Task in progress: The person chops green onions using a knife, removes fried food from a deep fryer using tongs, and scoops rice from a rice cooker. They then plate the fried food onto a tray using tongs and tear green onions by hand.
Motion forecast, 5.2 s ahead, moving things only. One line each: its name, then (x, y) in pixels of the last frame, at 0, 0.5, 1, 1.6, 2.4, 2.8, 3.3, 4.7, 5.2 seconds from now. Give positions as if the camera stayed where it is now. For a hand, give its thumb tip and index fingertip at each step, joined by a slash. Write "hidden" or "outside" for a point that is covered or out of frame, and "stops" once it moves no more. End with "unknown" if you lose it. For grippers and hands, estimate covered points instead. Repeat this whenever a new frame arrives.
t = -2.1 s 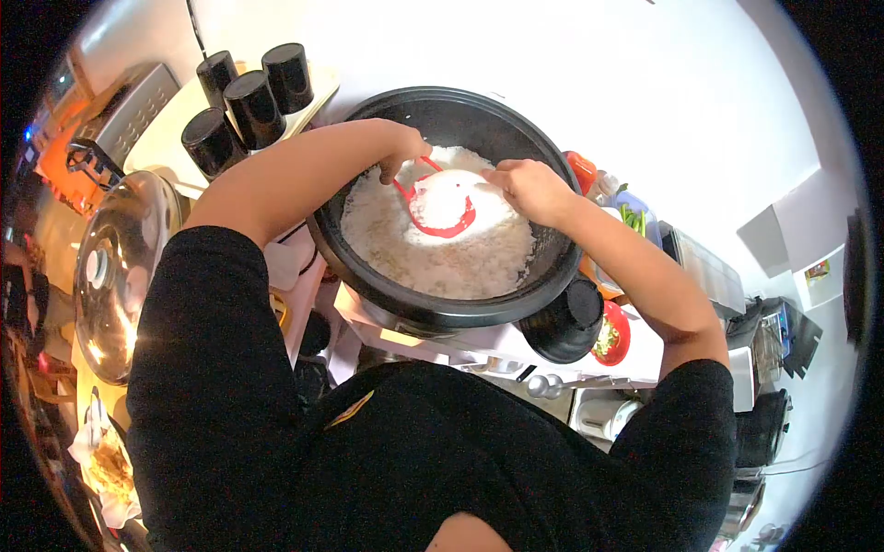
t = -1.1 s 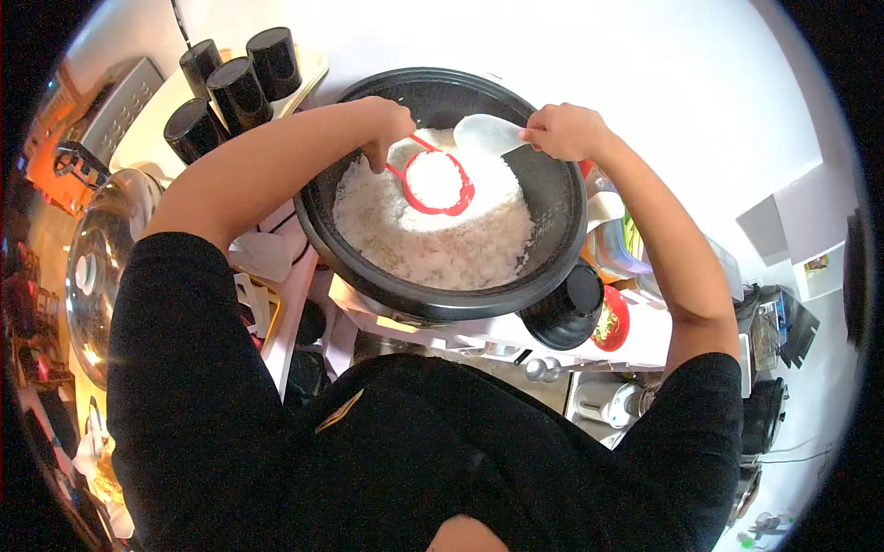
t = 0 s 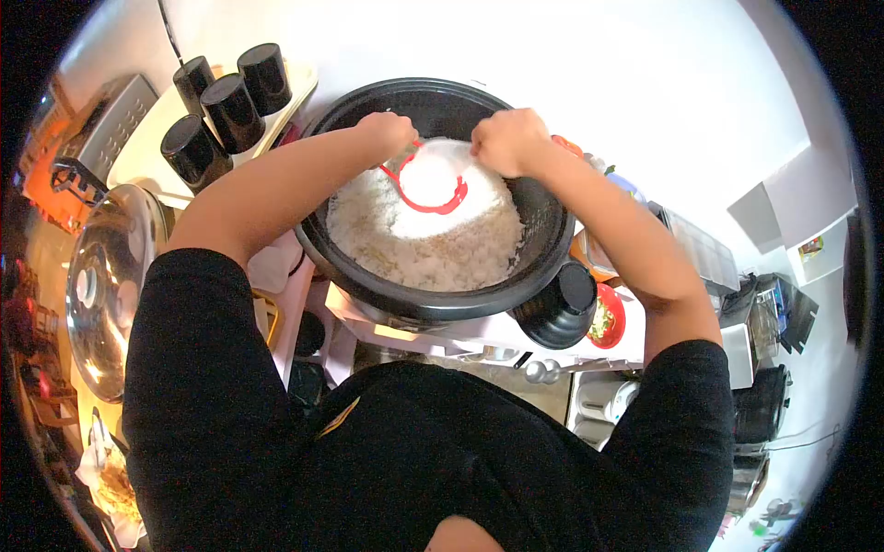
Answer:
red plastic rice mold cup: (431, 184) (433, 189) (442, 163) (444, 164) (449, 169) (452, 170) (446, 170) (448, 177) (452, 179)
white rice paddle: (449, 157) (469, 127) (467, 147) (454, 159) (466, 166) (459, 173) (457, 162) (463, 173) (466, 167)
molded portion of white rice: (428, 179) (431, 185) (442, 158) (445, 162) (447, 165) (451, 167) (445, 165) (447, 175) (451, 176)
left hand: (375, 157)/(406, 141) (391, 165)/(408, 144) (424, 193)/(420, 166) (409, 191)/(412, 172) (451, 216)/(410, 197) (457, 222)/(417, 203) (404, 204)/(393, 181) (388, 165)/(417, 147) (391, 161)/(421, 146)
right hand: (480, 158)/(492, 154) (503, 152)/(525, 150) (497, 167)/(509, 162) (489, 169)/(495, 163) (503, 198)/(501, 191) (503, 210)/(503, 208) (497, 186)/(502, 182) (489, 186)/(503, 185) (498, 173)/(513, 170)

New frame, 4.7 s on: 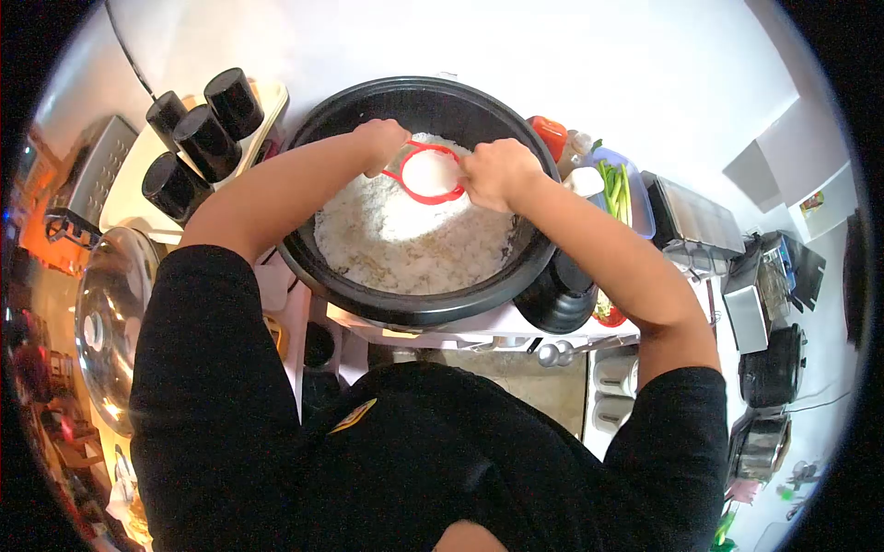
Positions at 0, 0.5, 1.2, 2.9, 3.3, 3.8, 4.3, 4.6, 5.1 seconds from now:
red plastic rice mold cup: (431, 174) (435, 175) (443, 174) hidden hidden outside outside hidden (175, 416)
white rice paddle: (442, 170) (444, 164) (489, 143) hidden outside hidden hidden hidden (397, 265)
molded portion of white rice: (430, 172) (434, 172) (444, 172) hidden hidden hidden hidden hidden outside
left hand: (368, 171)/(395, 149) (371, 166)/(400, 147) (440, 143)/(422, 152) unknown
right hand: (470, 180)/(485, 176) (477, 165)/(492, 160) (520, 162)/(537, 166) outside outside unknown

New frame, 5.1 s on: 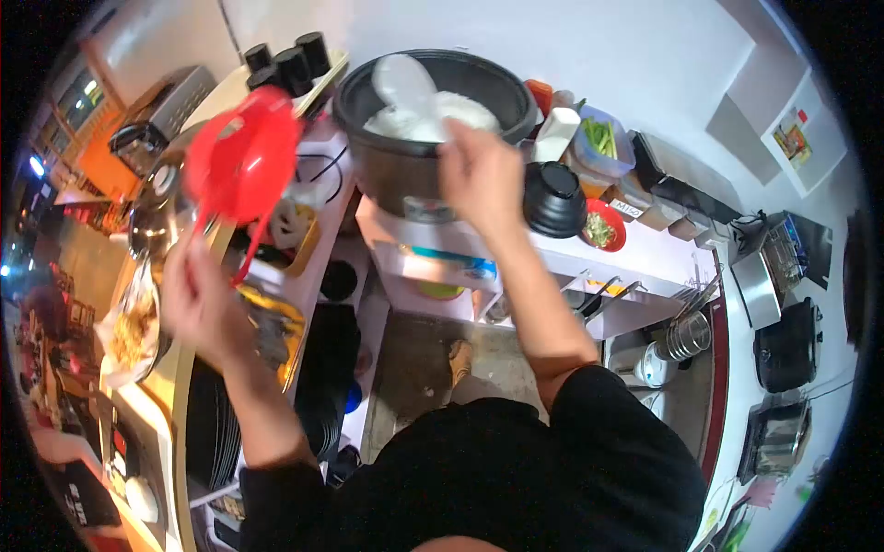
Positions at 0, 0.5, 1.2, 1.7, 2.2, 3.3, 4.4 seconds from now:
red plastic rice mold cup: (245, 156) (458, 130) (443, 141) (443, 141) hidden hidden hidden
white rice paddle: (410, 91) (497, 115) (500, 132) (500, 132) hidden hidden hidden
steel rice cooker lid: (163, 200) (163, 200) (188, 195) (174, 76) (471, 85) (446, 96) (426, 97)
left hand: (198, 244)/(198, 228) (467, 102)/(462, 104) (168, 170)/(157, 180) (151, 56)/(152, 45) (468, 57)/(477, 55) (454, 71)/(462, 68) (278, 358)/(284, 355)
right hand: (446, 151)/(446, 130) (523, 96)/(521, 95) (595, 206)/(591, 211) (596, 198)/(593, 199) (624, 236)/(621, 238) (608, 232)/(605, 234) (291, 250)/(285, 250)

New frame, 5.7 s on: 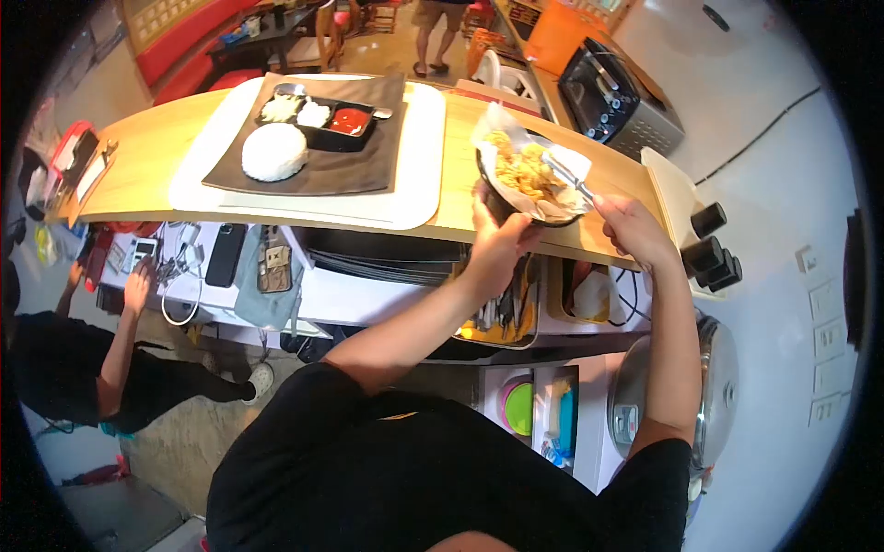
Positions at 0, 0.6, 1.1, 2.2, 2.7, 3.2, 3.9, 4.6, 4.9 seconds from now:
paper-lined black bowl of fried food: (530, 177) (527, 171) (525, 169) (529, 174) (529, 175) (548, 169) (531, 173) (531, 172) (515, 175)
metal tongs: (570, 179) (586, 130) (564, 109) (550, 147) (549, 144) (360, 157) (545, 157) (558, 139) (407, 81)
golden fried food piece: (533, 163) (547, 130) (522, 114) (336, 145) stops
golden fried food piece: hidden (500, 142) (500, 142) (500, 142) (519, 130) (347, 166) (324, 161) stops
golden fried food piece: hidden hidden hidden (513, 163) (513, 163) (513, 163) (513, 163) (518, 149) (369, 97)
right hand: (600, 198)/(594, 209) (622, 145)/(618, 156) (603, 125)/(598, 129) (579, 148)/(589, 150) (578, 158)/(579, 157) (392, 142)/(406, 139) (572, 157)/(576, 147) (595, 148)/(599, 144) (455, 91)/(457, 80)

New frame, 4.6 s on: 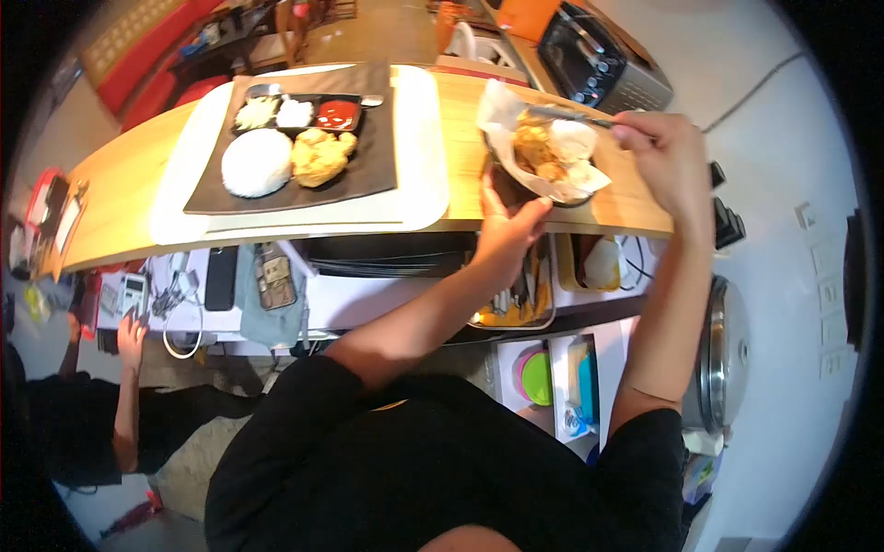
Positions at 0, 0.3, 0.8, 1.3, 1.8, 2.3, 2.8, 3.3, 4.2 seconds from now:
paper-lined black bowl of fried food: (543, 152) (527, 156) (546, 152) (545, 152) (536, 152) (540, 149) (575, 165) (636, 519) (646, 536)
metal tongs: (573, 117) (401, 66) (366, 144) (374, 144) (516, 109) (564, 177) (642, 302) hidden hidden
golden fried food piece: (533, 131) (361, 88) (321, 138) (325, 140) (331, 138) (331, 138) hidden hidden hidden
left hand: (549, 204)/(502, 166) (547, 201)/(504, 173) (556, 204)/(550, 207) (553, 203)/(552, 208) (556, 202)/(523, 161) (547, 192)/(530, 170) (526, 211)/(531, 195) (623, 504)/(625, 502) (625, 537)/(622, 533)
right hand: (618, 128)/(619, 122) (469, 74)/(469, 61) (407, 168)/(416, 158) (415, 160)/(423, 151) (553, 164)/(563, 149) (587, 195)/(595, 178) (627, 341)/(631, 339) (489, 540)/(490, 535) outside

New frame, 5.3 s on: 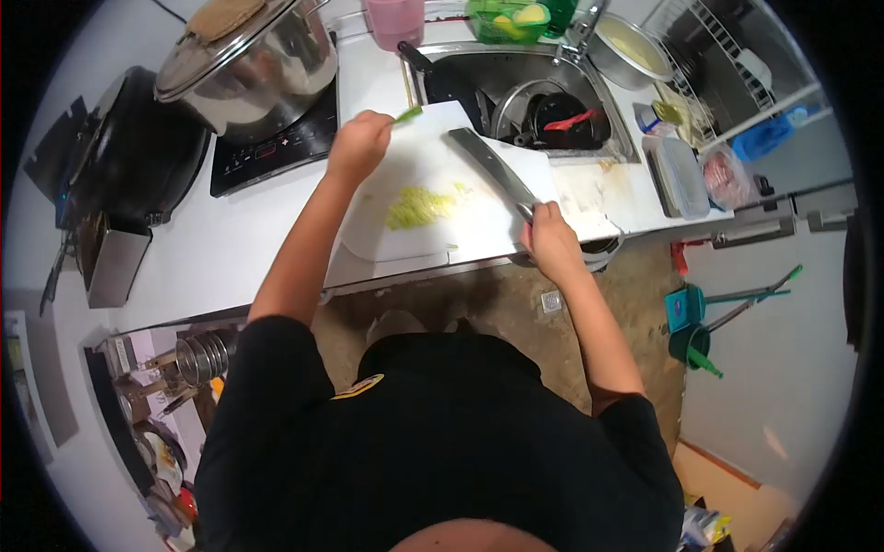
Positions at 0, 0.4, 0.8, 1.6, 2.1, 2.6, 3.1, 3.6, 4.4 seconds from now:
steel cleaver knife: (495, 174) (382, 203) (430, 185) (447, 195) (449, 184) (436, 187) (439, 193) (442, 194) (431, 198)
green onion stalk: (394, 120) (244, 240) (251, 225) (276, 203) (385, 212) stops
left hand: (390, 130)/(394, 121) (229, 230)/(222, 220) (236, 216)/(232, 206) (281, 210)/(270, 198) (402, 234)/(411, 214) (424, 224)/(431, 212) stops
right hand: (532, 225)/(541, 220) (416, 241)/(428, 251) (461, 224)/(476, 235) (505, 218)/(518, 218) (494, 225)/(493, 207) (474, 221)/(479, 210) (478, 216)/(478, 206) (480, 217)/(478, 203) (468, 219)/(469, 209)

